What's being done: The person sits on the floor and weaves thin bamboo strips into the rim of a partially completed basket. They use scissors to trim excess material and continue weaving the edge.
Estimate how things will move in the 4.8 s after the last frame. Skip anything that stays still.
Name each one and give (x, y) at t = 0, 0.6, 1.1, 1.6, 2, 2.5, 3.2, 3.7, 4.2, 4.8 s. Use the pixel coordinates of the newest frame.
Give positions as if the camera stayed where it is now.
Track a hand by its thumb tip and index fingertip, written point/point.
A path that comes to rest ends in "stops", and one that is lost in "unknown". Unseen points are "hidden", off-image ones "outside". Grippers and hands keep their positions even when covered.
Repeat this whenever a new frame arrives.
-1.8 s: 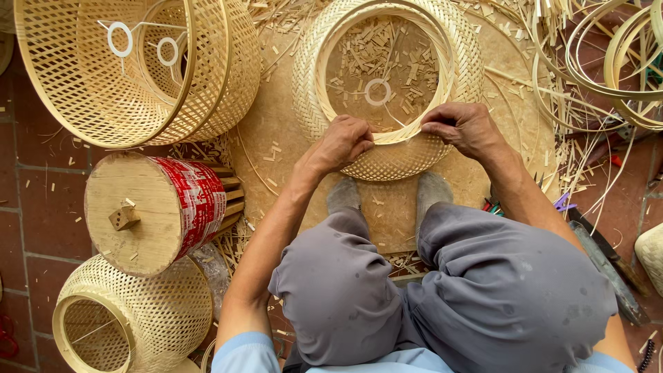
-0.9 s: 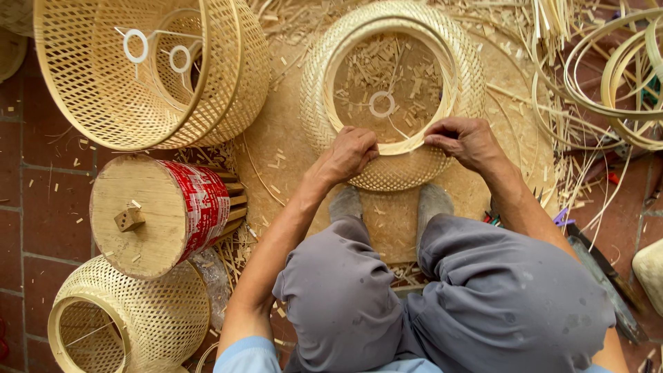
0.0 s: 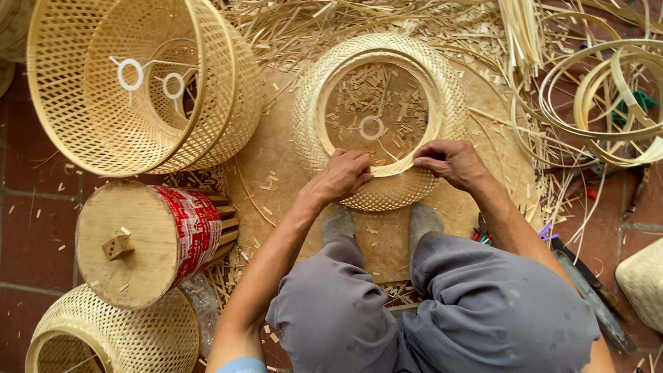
round woven bamboo basket with hoop rim: (379, 120) (383, 118) (371, 113) (366, 97) (370, 115) (378, 109) (392, 122) (387, 121) (387, 118) (386, 115)
short thin bamboo binding strip: hidden (468, 190) (468, 190) (468, 190) (468, 190) (463, 193) (435, 235) (397, 209) stops
left hand: (371, 177)/(366, 172) (369, 175)/(364, 170) (365, 180)/(360, 174) (356, 163)/(354, 157) (359, 169)/(353, 165) (369, 163)/(362, 164) (381, 159)/(378, 157) stops
right hand: (417, 162)/(416, 159) (436, 86)/(432, 67) (428, 91)/(423, 71) (430, 74)/(419, 62) (479, 104)/(482, 108) (479, 206)/(483, 204) (430, 196)/(429, 190) (391, 184)/(389, 184) stops

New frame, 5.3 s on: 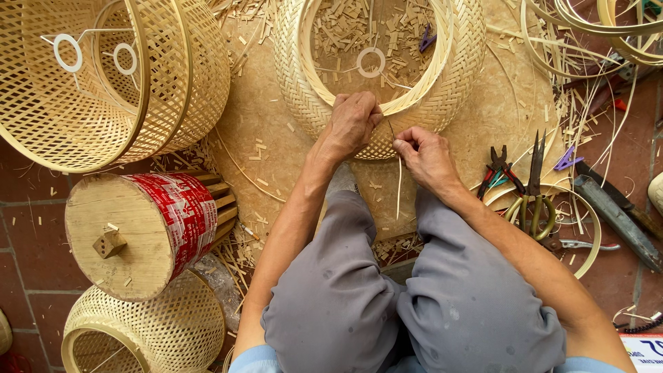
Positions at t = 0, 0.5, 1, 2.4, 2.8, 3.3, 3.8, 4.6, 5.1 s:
short thin bamboo binding strip: (400, 166) (402, 162) (402, 159) (394, 164) (385, 161) stops
right hand: (397, 141)/(399, 140) (397, 141)/(395, 144) (398, 141)/(397, 144) (390, 144)/(388, 148) (388, 143)/(384, 145) (386, 142)/(383, 145) (386, 139)/(383, 142) (391, 139)/(392, 140) (392, 136)/(396, 137)

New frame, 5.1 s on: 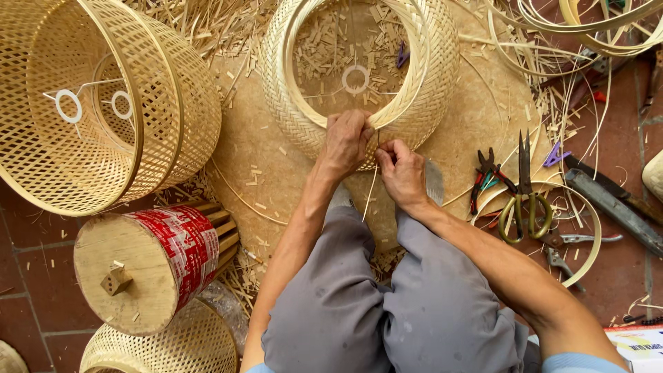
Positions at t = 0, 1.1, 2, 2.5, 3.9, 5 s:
right hand: (379, 149)/(383, 149) (375, 151)/(374, 154) (375, 144)/(375, 148) (376, 152)/(376, 156) (377, 143)/(374, 147) (385, 114)/(386, 108)

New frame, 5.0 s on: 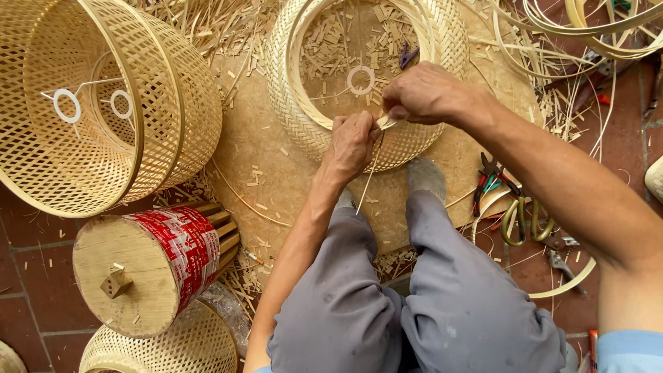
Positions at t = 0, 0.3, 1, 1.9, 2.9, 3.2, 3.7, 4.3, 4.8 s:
short thin bamboo binding strip: (374, 167) (374, 159) (376, 159) (382, 111) (378, 91) (383, 111) (382, 107) (383, 105) (387, 146)
right hand: (391, 118)/(392, 112) (386, 111)/(395, 111) (390, 119)/(389, 108) (386, 103)/(388, 101) (375, 73)/(374, 75) (380, 97)/(369, 94) (377, 95)/(376, 85) (388, 131)/(398, 132) (390, 179)/(401, 173)

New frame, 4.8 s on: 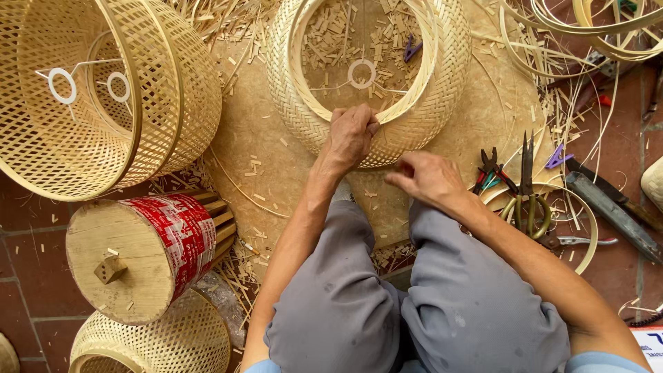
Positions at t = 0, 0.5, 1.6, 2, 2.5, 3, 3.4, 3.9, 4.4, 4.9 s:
round woven bamboo basket with hoop rim: (368, 68) (369, 67) (372, 65) (372, 63) (376, 60) (374, 71) (367, 82) (378, 90) (376, 77) (369, 98)
short thin bamboo binding strip: (387, 143) (387, 132) (390, 130) (394, 128) (388, 129) (390, 127) (387, 125) (392, 144) (386, 122) (384, 114)
left hand: (376, 123)/(372, 124) (377, 123)/(373, 122) (387, 141)/(380, 115) (386, 138)/(381, 114) (386, 132)/(379, 127) (385, 131)/(387, 122) (382, 133)/(376, 131) (387, 135)/(380, 130) (387, 131)/(378, 125) (379, 128)/(374, 121)
right hand: (390, 176)/(401, 170) (393, 142)/(398, 142) (396, 136)/(398, 132) (404, 130)/(406, 122) (390, 136)/(393, 138) (393, 132)/(397, 137) (391, 136)/(400, 143) (388, 120)/(403, 116) (386, 112)/(409, 110) (383, 122)/(399, 118)

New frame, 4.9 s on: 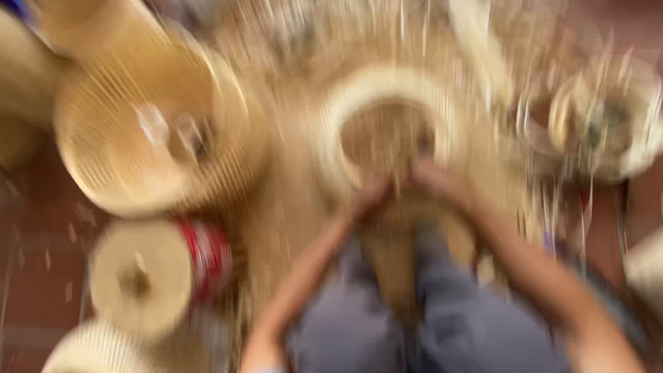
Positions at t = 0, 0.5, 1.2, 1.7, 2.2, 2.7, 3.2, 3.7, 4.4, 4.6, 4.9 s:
round woven bamboo basket with hoop rim: (392, 147) (391, 114) stops
short thin bamboo binding strip: (402, 162) (402, 152) (399, 164) (407, 166) (407, 168) (398, 172) (401, 177) (405, 170) (394, 176) stops
left hand: (399, 172)/(395, 166) (396, 158)/(393, 154) (398, 159)/(396, 155) (402, 167)/(400, 152) (402, 162)/(400, 152) (397, 157)/(395, 153) (395, 156)/(392, 152) (393, 156)/(391, 152) (392, 159)/(391, 154) stops
right hand: (401, 169)/(415, 168) (415, 147)/(408, 144) (401, 174)/(407, 175) (411, 173)/(413, 171) (410, 176)/(411, 169) (401, 185)/(405, 189) (404, 199)/(405, 179) (426, 183)/(426, 190) (393, 185)/(389, 192) stops

